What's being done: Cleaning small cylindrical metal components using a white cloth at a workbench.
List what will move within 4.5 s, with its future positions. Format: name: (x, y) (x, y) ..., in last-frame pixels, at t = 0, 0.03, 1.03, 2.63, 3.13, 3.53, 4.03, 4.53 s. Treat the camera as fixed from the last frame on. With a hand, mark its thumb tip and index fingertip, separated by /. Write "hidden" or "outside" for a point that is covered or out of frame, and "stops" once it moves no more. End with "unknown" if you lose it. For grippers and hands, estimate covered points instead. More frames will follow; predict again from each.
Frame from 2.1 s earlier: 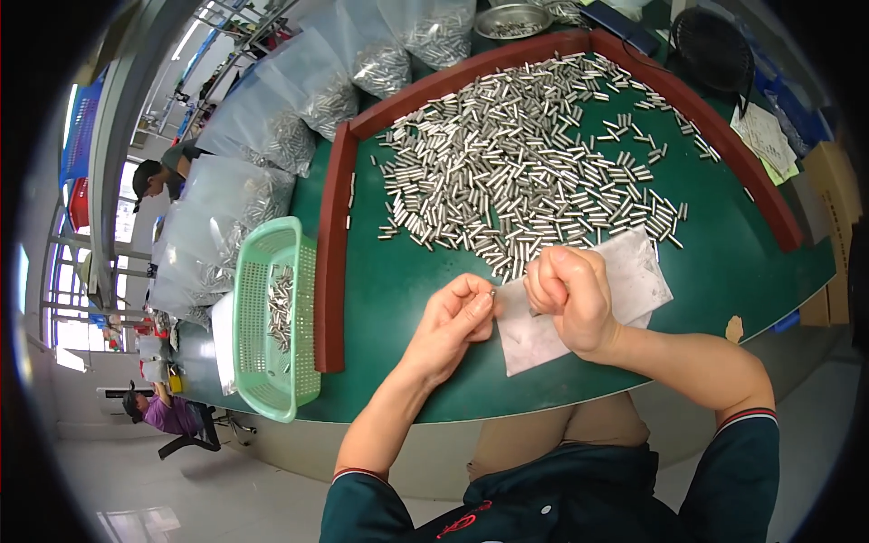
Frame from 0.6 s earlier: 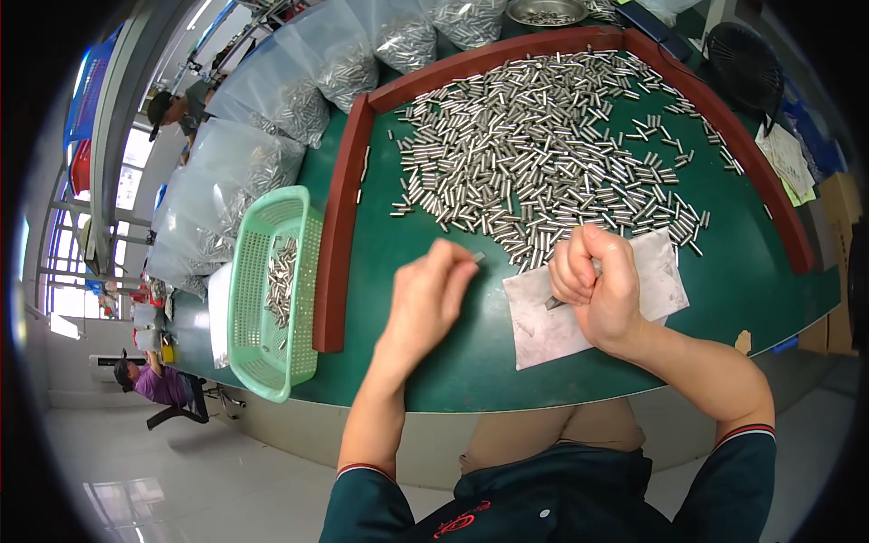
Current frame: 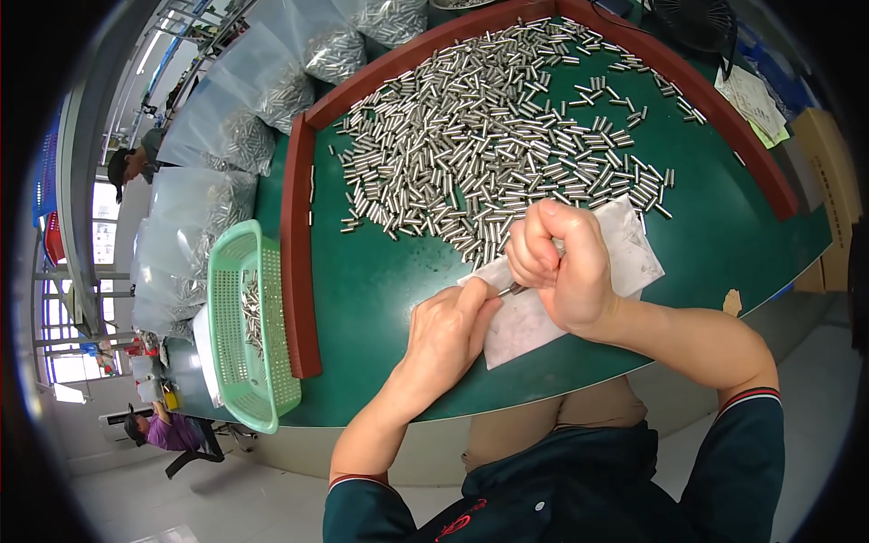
small steel pin: (502, 292) (503, 292) (442, 273) hidden hidden hidden hidden hidden
small steel pin: hidden hidden hidden (392, 221) (490, 295) (493, 294) (499, 300) (442, 268)
left hand: (493, 304)/(483, 304) (492, 304)/(483, 304) (436, 274)/(440, 283) (390, 228)/(379, 230) (479, 299)/(474, 291) (504, 302)/(475, 300) (485, 309)/(483, 301) (430, 271)/(435, 270)

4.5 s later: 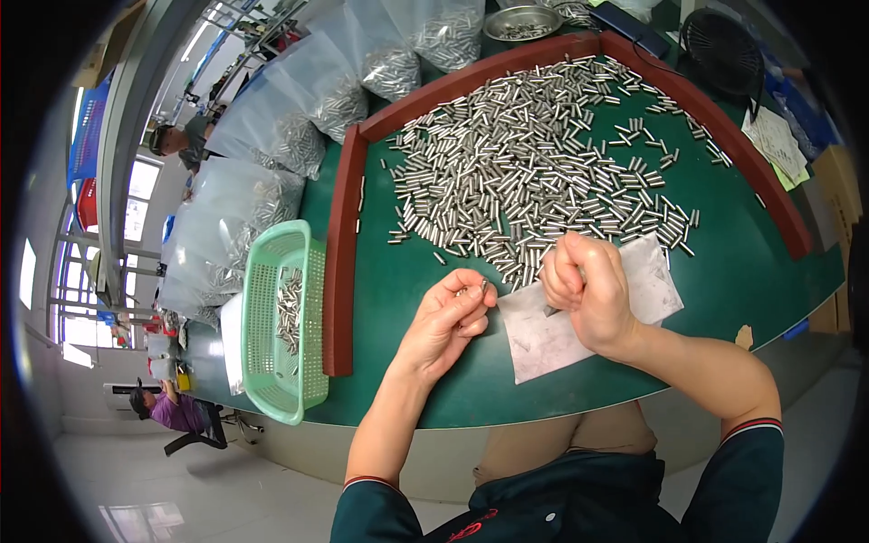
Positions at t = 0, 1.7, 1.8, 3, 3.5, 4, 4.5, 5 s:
small steel pin: hidden hidden hidden (421, 250) (466, 273) (471, 275) (440, 265) hidden
left hand: (472, 286)/(476, 286) (442, 270)/(451, 261) (441, 268)/(453, 260) (413, 262)/(416, 267) (459, 278)/(465, 276) (465, 277)/(473, 277) (430, 262)/(452, 266) (399, 251)/(418, 269)

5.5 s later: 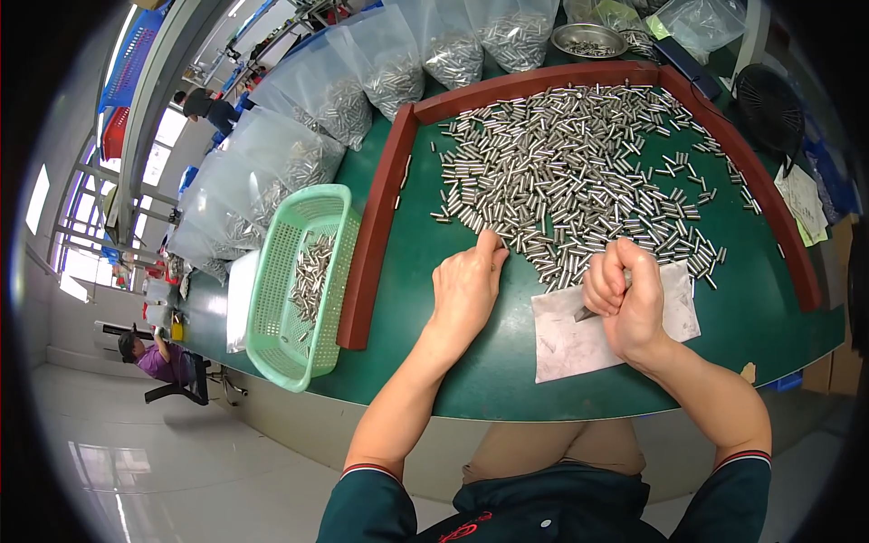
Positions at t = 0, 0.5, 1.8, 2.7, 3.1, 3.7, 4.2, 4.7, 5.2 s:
small steel pin: hidden hidden hidden hidden (490, 253) (511, 274) (563, 318) stops
left hand: (499, 253)/(490, 248) (467, 245)/(469, 252) (480, 268)/(474, 263) (494, 252)/(485, 255) (481, 254)/(490, 252) (509, 273)/(512, 272) (552, 327)/(545, 323) stops
right hand: (618, 239)/(620, 290) (619, 238)/(620, 289) (618, 239)/(620, 287) (617, 238)/(619, 287) (618, 240)/(619, 289) (617, 240)/(620, 289) (622, 254)/(621, 302) stops

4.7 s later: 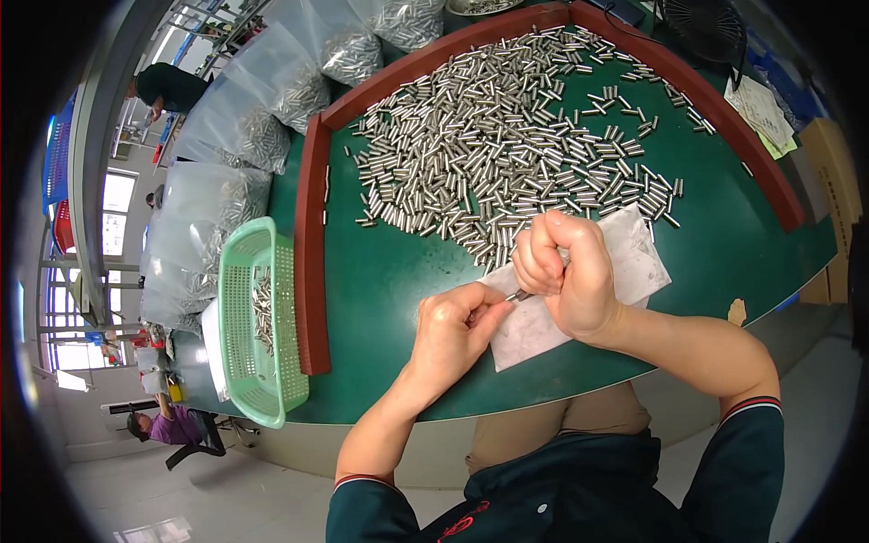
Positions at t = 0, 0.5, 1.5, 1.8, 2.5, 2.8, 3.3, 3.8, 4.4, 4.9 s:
small steel pin: (512, 296) (510, 298) (456, 271) hidden hidden hidden hidden hidden hidden hidden
small bunch of steel pins: hidden hidden hidden hidden hidden hidden hidden hidden (426, 239) (484, 282)
left hand: (501, 309)/(493, 306) (501, 310)/(494, 307) (441, 264)/(468, 266) (258, 282)/(265, 269) (367, 219)/(366, 211) (386, 220)/(381, 211) (388, 221)/(384, 215) (383, 218)/(380, 216) (427, 245)/(424, 237) (473, 286)/(468, 278)

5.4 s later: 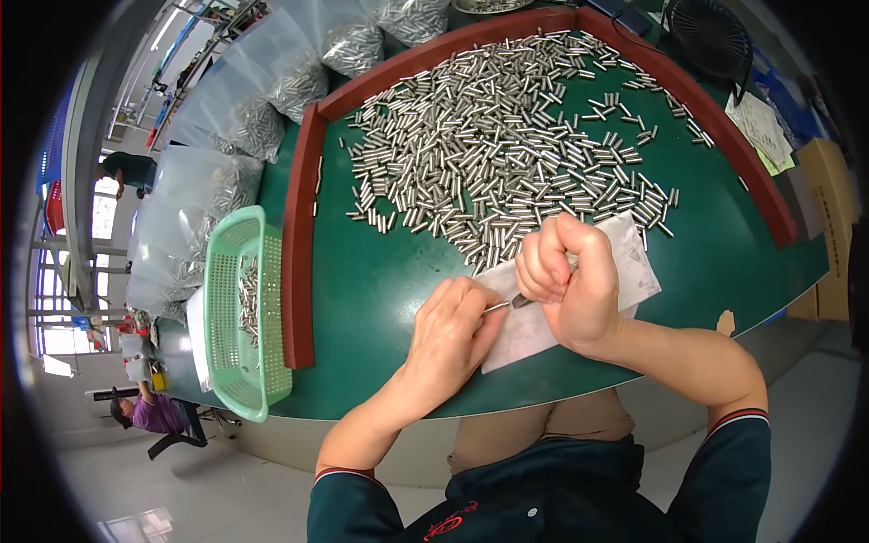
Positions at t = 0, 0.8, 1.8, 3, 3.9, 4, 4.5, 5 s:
right hand: (557, 217)/(563, 276) (532, 241)/(543, 295) (548, 218)/(556, 273) (526, 240)/(539, 290) (545, 222)/(552, 278) (549, 219)/(554, 276) (547, 221)/(552, 276) (528, 245)/(539, 296)

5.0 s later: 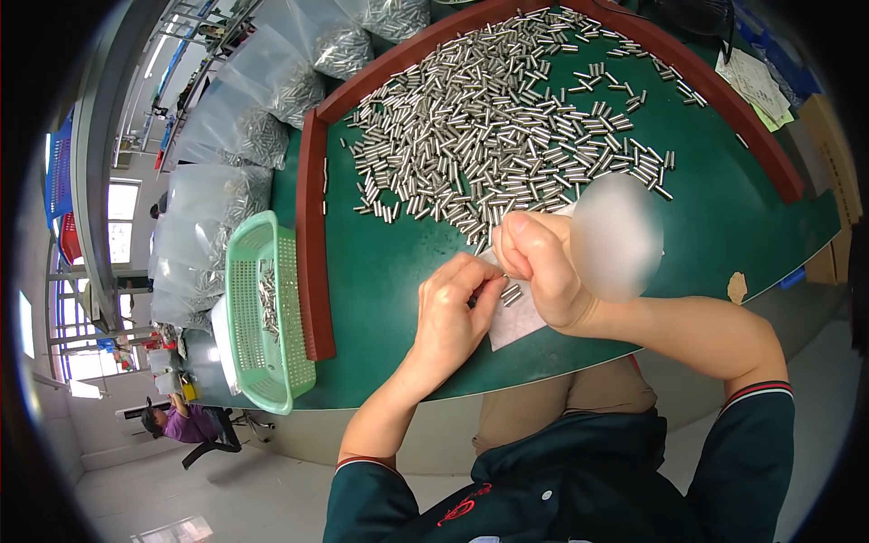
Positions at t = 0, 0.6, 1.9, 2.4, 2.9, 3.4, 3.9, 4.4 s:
metal scraper blade: (512, 274) (522, 268) (532, 263) (532, 264) (524, 260) (530, 263) (528, 260) (603, 167)
small bunch of steel pins: (511, 292) (507, 288) (503, 282) (510, 287) (510, 279) (382, 288) (370, 294) hidden
left hand: (496, 283)/(491, 279) (502, 303)/(496, 284) (504, 314)/(512, 302) (498, 304)/(498, 281) (492, 297)/(493, 288) (375, 293)/(391, 290) (355, 298)/(372, 289) (250, 358)/(230, 353)
right hand: (516, 218)/(535, 268) (526, 199)/(544, 252) (526, 179)/(544, 232) (520, 193)/(543, 245) (516, 186)/(540, 236) (536, 170)/(557, 223) (535, 165)/(556, 215) (596, 103)/(603, 170)

